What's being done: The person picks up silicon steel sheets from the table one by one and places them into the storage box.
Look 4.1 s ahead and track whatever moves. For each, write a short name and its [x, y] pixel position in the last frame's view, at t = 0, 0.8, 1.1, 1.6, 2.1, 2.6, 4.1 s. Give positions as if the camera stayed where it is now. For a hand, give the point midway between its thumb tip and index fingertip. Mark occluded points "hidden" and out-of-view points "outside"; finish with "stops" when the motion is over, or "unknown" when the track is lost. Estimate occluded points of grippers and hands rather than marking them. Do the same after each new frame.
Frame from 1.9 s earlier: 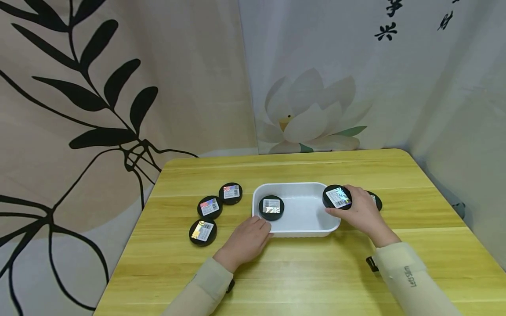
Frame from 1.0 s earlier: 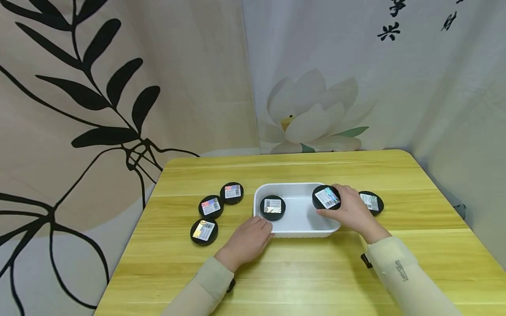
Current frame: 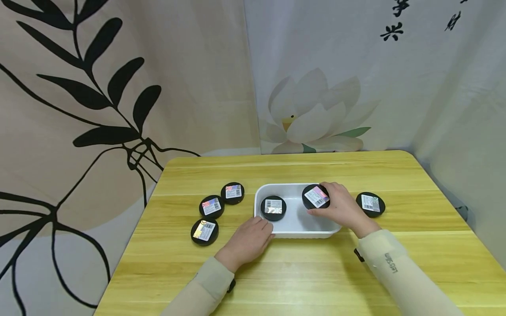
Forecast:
black disc with barcode label: [316, 197] [309, 195] [306, 195] [301, 195] [297, 194] [294, 194] [287, 193]
right hand: [309, 198] [302, 196] [299, 196] [296, 196] [292, 195] [288, 195] [281, 195]

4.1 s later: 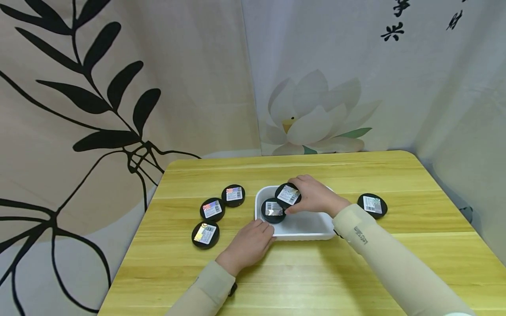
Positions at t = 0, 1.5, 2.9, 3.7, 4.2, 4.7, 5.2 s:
black disc with barcode label: [288, 195] [276, 199] [271, 205] stops
right hand: [281, 198] [270, 202] [267, 209] [269, 210] [271, 207] [274, 203] [281, 202]

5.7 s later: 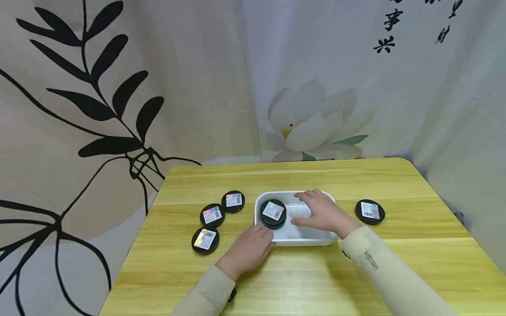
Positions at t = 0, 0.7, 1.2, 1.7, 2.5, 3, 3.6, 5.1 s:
right hand: [288, 208] [300, 211] [308, 216] [313, 218] [320, 218] [326, 218] [332, 217] [350, 214]

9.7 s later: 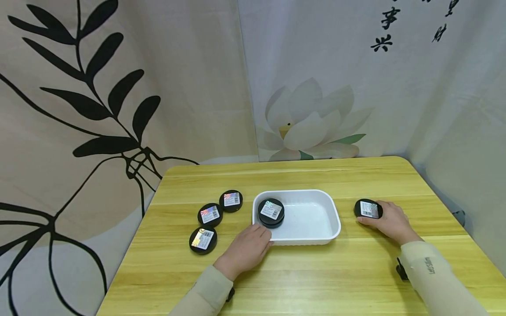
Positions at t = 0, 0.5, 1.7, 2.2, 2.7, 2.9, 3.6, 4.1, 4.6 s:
black disc with barcode label: [368, 210] [371, 209] [365, 205] [361, 203] [358, 201] [356, 200] [351, 200] [345, 198] [342, 199]
right hand: [361, 211] [363, 210] [358, 205] [354, 202] [351, 201] [349, 201] [344, 200] [338, 198] [335, 200]

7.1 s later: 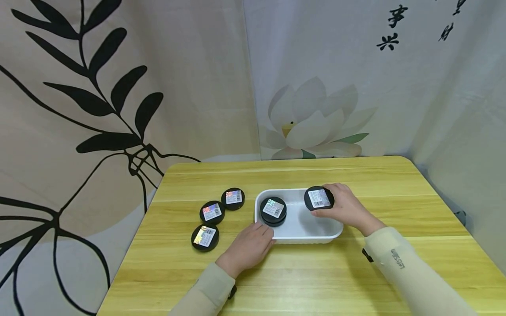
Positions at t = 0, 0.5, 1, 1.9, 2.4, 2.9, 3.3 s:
black disc with barcode label: [319, 198] [311, 201] [304, 200] [293, 200] [287, 201] [283, 203] [280, 203]
right hand: [313, 200] [305, 201] [298, 200] [287, 199] [281, 202] [278, 204] [275, 204]

